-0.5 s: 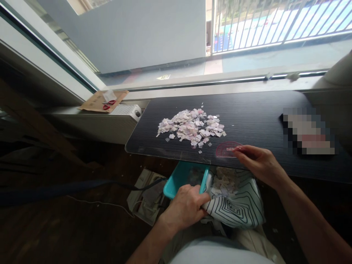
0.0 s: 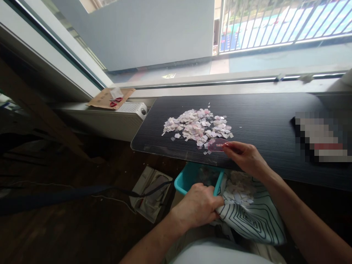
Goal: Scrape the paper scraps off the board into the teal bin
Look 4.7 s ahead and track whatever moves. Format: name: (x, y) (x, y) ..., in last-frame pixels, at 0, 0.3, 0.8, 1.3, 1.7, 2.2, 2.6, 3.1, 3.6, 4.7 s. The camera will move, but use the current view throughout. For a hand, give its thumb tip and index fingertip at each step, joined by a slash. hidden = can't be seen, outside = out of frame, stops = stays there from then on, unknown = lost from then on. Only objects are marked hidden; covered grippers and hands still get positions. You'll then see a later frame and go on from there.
teal plastic bin: (199, 177) (200, 178) (200, 178) (198, 178) (198, 178) (188, 177) (179, 179) (181, 179) (181, 179) (185, 178)
white container with black line pattern: (250, 205) (251, 205) (252, 207) (249, 205) (250, 205) (235, 198) (222, 194) (224, 195) (224, 195) (231, 197)
pink transparent protractor: (217, 145) (215, 142) (213, 150) (213, 151) (215, 154) (221, 131) (225, 135) (230, 137) (235, 136) (235, 149)
left hand: (218, 213)/(214, 207) (218, 213)/(215, 208) (219, 214)/(215, 208) (218, 214)/(214, 208) (219, 215)/(215, 207) (207, 207)/(204, 205) (196, 204)/(196, 205) (198, 204)/(198, 205) (199, 202)/(198, 203) (204, 203)/(204, 202)
right hand: (224, 149)/(222, 149) (222, 146)/(221, 148) (221, 152)/(220, 154) (222, 154)/(219, 154) (222, 158)/(219, 158) (226, 135)/(226, 138) (231, 139)/(230, 141) (236, 141)/(235, 142) (242, 141)/(240, 142) (243, 154)/(240, 155)

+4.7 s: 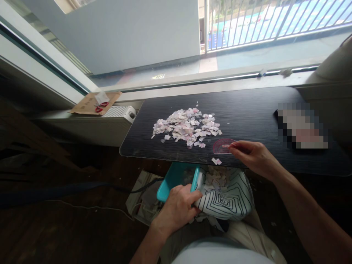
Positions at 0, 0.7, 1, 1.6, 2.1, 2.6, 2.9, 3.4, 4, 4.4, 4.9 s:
teal plastic bin: (178, 180) (171, 180) (159, 181) (143, 186) (141, 199) (151, 197) (154, 196) (161, 196) (175, 187) (173, 185) (173, 190)
white container with black line pattern: (224, 194) (214, 189) (199, 186) (182, 183) (181, 192) (194, 197) (197, 198) (204, 201) (216, 202) (214, 201) (218, 211)
pink transparent protractor: (223, 147) (226, 153) (221, 140) (231, 129) stops
left hand: (198, 203)/(198, 202) (186, 200)/(190, 201) (174, 200)/(179, 201) (159, 200)/(165, 197) (157, 217)/(163, 212) (168, 220)/(174, 216) (171, 220)/(176, 217) (174, 223)/(180, 218) (183, 216)/(191, 213) (182, 214)/(190, 210) (186, 223)/(190, 218)
right hand: (231, 150)/(229, 151) (234, 154)/(231, 156) (228, 143)/(226, 143) (240, 128)/(243, 127) (247, 198)/(244, 196) (243, 206)/(241, 201) (246, 204)/(242, 198) (279, 253)/(273, 251) outside/(262, 261) outside (215, 197)/(216, 198)

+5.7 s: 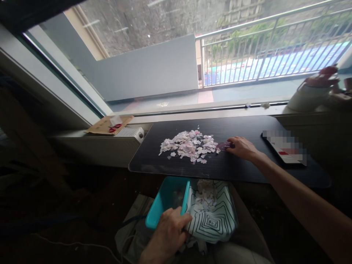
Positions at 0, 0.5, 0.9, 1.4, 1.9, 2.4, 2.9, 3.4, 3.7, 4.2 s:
teal plastic bin: (169, 199) (174, 195) (176, 196) (178, 195) (179, 196) (179, 196) (180, 196) (179, 196) (179, 195) (175, 198)
white container with black line pattern: (211, 210) (215, 208) (219, 208) (221, 208) (221, 208) (221, 207) (222, 208) (222, 208) (223, 208) (218, 206)
pink transparent protractor: (224, 147) (227, 148) (226, 152) (227, 147) (226, 155) (225, 167) (225, 165) (228, 170) (223, 165) (215, 158)
left hand: (183, 228)/(189, 225) (190, 222)/(193, 219) (193, 222)/(196, 219) (193, 219)/(198, 218) (193, 219)/(199, 218) (194, 219)/(199, 218) (195, 219)/(200, 218) (197, 219)/(200, 219) (195, 220)/(200, 219) (193, 223)/(196, 221)
right hand: (227, 148)/(227, 142) (232, 147)/(231, 149) (231, 151)/(228, 151) (233, 149)/(230, 147) (231, 155)/(229, 154) (230, 165)/(229, 166) (231, 167)/(229, 165) (236, 172)/(233, 171) (230, 167)/(227, 165) (220, 160)/(218, 157)

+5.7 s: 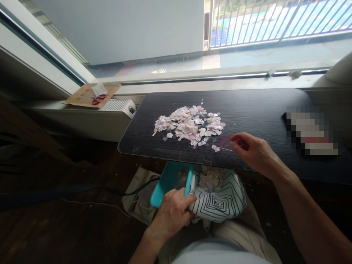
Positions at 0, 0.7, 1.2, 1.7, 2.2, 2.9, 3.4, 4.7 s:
white container with black line pattern: (217, 193) (217, 194) (217, 193) (217, 194) (216, 193) (217, 194) (225, 198) (223, 197)
pink transparent protractor: (227, 143) (223, 144) (220, 145) (226, 146) (213, 144) (221, 144) (236, 157) (209, 138)
left hand: (188, 206)/(193, 205) (187, 206)/(193, 205) (188, 206)/(193, 205) (188, 206)/(193, 205) (188, 207)/(193, 205) (188, 208)/(193, 206) (195, 210)/(199, 209) (194, 210)/(197, 207)
right hand: (233, 145)/(230, 143) (229, 146)/(226, 143) (227, 148)/(224, 144) (232, 148)/(229, 146) (220, 147)/(217, 144) (228, 149)/(225, 146) (247, 161)/(243, 157) (216, 141)/(212, 139)

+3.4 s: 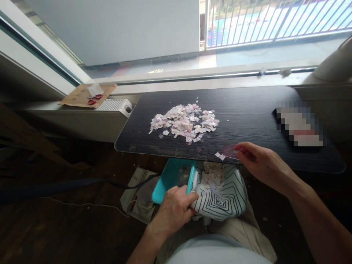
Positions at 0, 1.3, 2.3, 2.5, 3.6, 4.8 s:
teal plastic bin: (174, 179) (171, 178) (183, 175) stops
white container with black line pattern: (219, 191) (217, 190) (231, 195) (233, 197) (230, 195) (230, 194)
pink transparent protractor: (229, 151) (203, 134) (206, 145) (203, 151) (192, 137) (194, 138)
left hand: (191, 204)/(195, 203) (189, 204)/(193, 201) (202, 206)/(200, 203) stops
right hand: (239, 154)/(236, 151) (210, 137)/(206, 135) (213, 147)/(209, 145) (212, 150)/(208, 149) (201, 139)/(198, 137) (202, 141)/(198, 139)

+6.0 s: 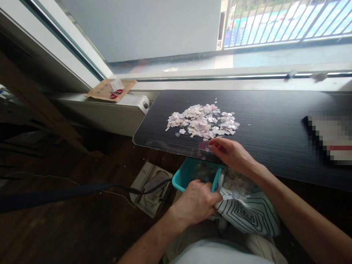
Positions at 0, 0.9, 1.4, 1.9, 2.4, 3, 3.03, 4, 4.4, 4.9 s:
teal plastic bin: (197, 175) (195, 175) (185, 174) (183, 174) stops
white container with black line pattern: (247, 202) (244, 201) (230, 194) (228, 193) (226, 193) (229, 195) (229, 195) (226, 193) stops
pink transparent protractor: (206, 147) (212, 152) (228, 132) (225, 139) (219, 140) (245, 144) (247, 144) (229, 132) (229, 133) (249, 140)
left hand: (216, 208)/(213, 203) (214, 206)/(212, 202) (202, 200)/(204, 200) (200, 200)/(203, 198) (198, 200)/(202, 198) (199, 200)/(202, 199) (198, 199)/(202, 199) (193, 199)/(201, 198) stops
right hand: (214, 149)/(209, 146) (221, 154)/(217, 152) (234, 136)/(231, 133) (235, 142)/(230, 140) (229, 142)/(224, 141) (253, 147)/(249, 145) (254, 145)/(250, 143) (239, 136)/(234, 136) (238, 136)/(234, 136) (258, 143)/(254, 143)

